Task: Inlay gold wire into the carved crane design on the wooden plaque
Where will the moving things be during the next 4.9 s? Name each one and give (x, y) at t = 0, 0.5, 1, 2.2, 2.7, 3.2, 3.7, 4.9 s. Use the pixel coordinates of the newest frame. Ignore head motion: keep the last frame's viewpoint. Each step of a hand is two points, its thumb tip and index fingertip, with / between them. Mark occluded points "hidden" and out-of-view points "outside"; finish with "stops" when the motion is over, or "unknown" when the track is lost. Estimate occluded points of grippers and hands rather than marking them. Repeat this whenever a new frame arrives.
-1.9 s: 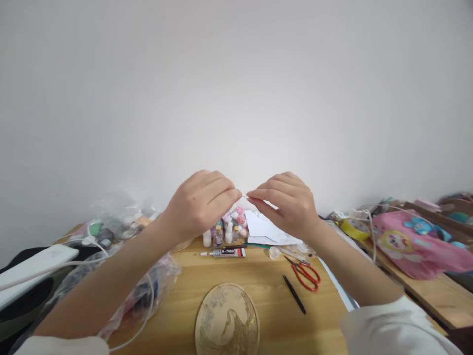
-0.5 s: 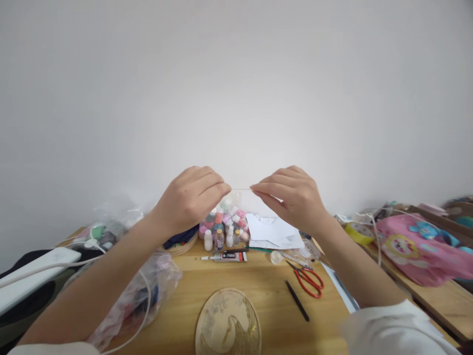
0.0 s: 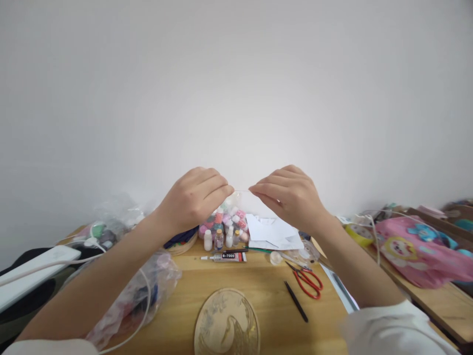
thin gold wire: (242, 190) (242, 192) (241, 191) (239, 194) (239, 194) (243, 193) (242, 194) (294, 184)
right hand: (255, 189)/(251, 196) (253, 191)/(250, 197) (256, 190)/(253, 197) (247, 192)/(244, 201) (249, 194)/(247, 201) (255, 192)/(252, 200) (248, 192)/(245, 200) (247, 194)/(243, 203)

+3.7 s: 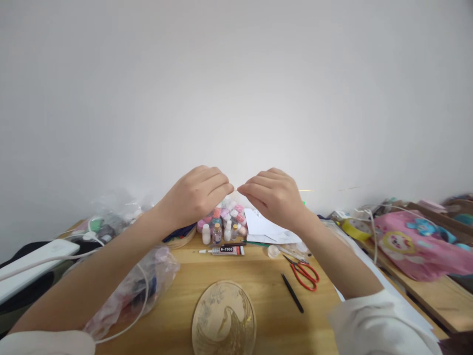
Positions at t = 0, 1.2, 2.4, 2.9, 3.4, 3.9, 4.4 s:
thin gold wire: (237, 188) (292, 179) (296, 177) (298, 168) (297, 171) (302, 169) (304, 170)
left hand: (229, 189)/(230, 191) (224, 192)/(227, 194) (220, 194)/(222, 196) (228, 196)/(227, 197) (225, 194)/(227, 196) (219, 193)/(222, 196) (229, 197)/(230, 199)

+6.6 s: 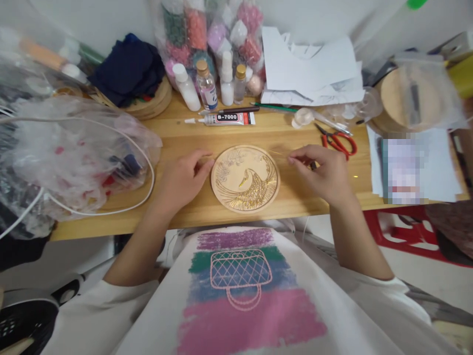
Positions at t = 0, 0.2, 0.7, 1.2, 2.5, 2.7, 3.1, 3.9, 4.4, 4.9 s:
thin gold wire: (285, 158) (248, 165) (286, 166) (291, 175) (283, 160) (282, 158) (279, 158) hidden hidden hidden
left hand: (211, 162)/(213, 156) (231, 169)/(235, 157) (221, 170)/(219, 169) (217, 177)/(218, 176) (220, 163)/(224, 163) stops
right hand: (289, 160)/(285, 162) (257, 166)/(253, 168) (214, 242)/(212, 238) (192, 276)/(191, 273) (265, 184)/(262, 184) (242, 190)/(239, 187) (228, 194)/(228, 193) (216, 224)/(217, 178) (214, 219)/(216, 180) (216, 224)/(216, 187)

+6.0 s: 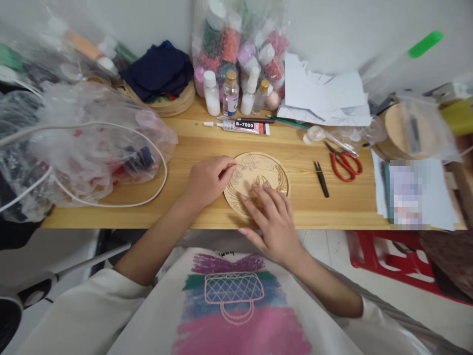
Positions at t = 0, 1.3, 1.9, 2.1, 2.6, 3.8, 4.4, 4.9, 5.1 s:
thin gold wire: hidden hidden hidden hidden hidden hidden (283, 174) (288, 180) (302, 181)
left hand: (233, 165)/(236, 167) (231, 167)/(234, 166) (231, 165)/(233, 166) (232, 164)/(233, 166) (232, 165)/(234, 166) (232, 162)/(234, 165) (238, 168)/(241, 172) (221, 185)/(224, 191) (226, 191)/(236, 196)
right hand: (239, 229)/(240, 197) (251, 218)/(247, 189) (255, 227)/(264, 193) (246, 238)/(253, 199) (251, 229)/(261, 195) (273, 218)/(280, 185) (314, 174)/(291, 177) (301, 170)/(294, 187) (331, 167)/(322, 180)

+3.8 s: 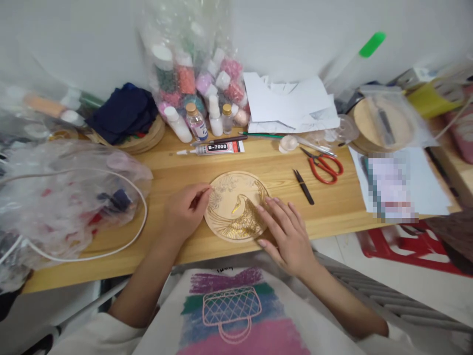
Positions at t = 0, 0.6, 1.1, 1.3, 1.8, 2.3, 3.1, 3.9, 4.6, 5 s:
thin gold wire: hidden (258, 195) (261, 204) (269, 209) (230, 199) (237, 205) (237, 194) (243, 176) stops
left hand: (208, 190)/(212, 191) (214, 196)/(220, 197) (192, 223)/(201, 226) (190, 237)/(207, 235) (216, 204)/(217, 198) (230, 207)/(233, 213) (220, 205)/(223, 211) (228, 182)/(231, 187) (232, 186)/(231, 189) (233, 185)/(232, 190)
right hand: (258, 240)/(258, 206) (285, 194)/(265, 198) (272, 191)/(270, 209) (299, 186)/(293, 200) (240, 197)/(243, 206) (238, 205)/(239, 210) (254, 187)/(254, 192) (258, 170)/(258, 176) (259, 174)/(256, 178) (257, 177)/(256, 180)

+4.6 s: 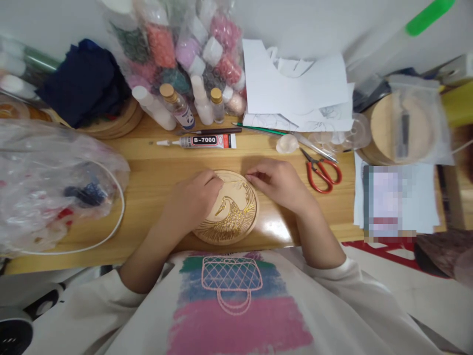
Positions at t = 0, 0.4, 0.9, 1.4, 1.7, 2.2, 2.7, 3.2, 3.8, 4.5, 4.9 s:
thin gold wire: (231, 180) (231, 181) (231, 180) (232, 179) (165, 201) (173, 203) (173, 204) (169, 206) (170, 206) (240, 173) (238, 170)
left hand: (218, 187)/(217, 189) (218, 187)/(217, 190) (221, 185)/(221, 188) (222, 184)/(224, 186) (221, 181)/(225, 180) (225, 186)/(239, 180) (225, 186)/(238, 180) (224, 183)/(237, 179) (227, 184)/(238, 180) (224, 180)/(236, 178) (224, 180)/(235, 178)
right hand: (248, 177)/(245, 180) (246, 180)/(244, 183) (246, 180)/(244, 184) (246, 178)/(244, 183) (245, 177)/(242, 183) (243, 182)/(237, 184) (243, 181)/(238, 183) (244, 179)/(240, 184) (246, 180)/(241, 185) (251, 168)/(246, 169) (251, 168)/(245, 168)

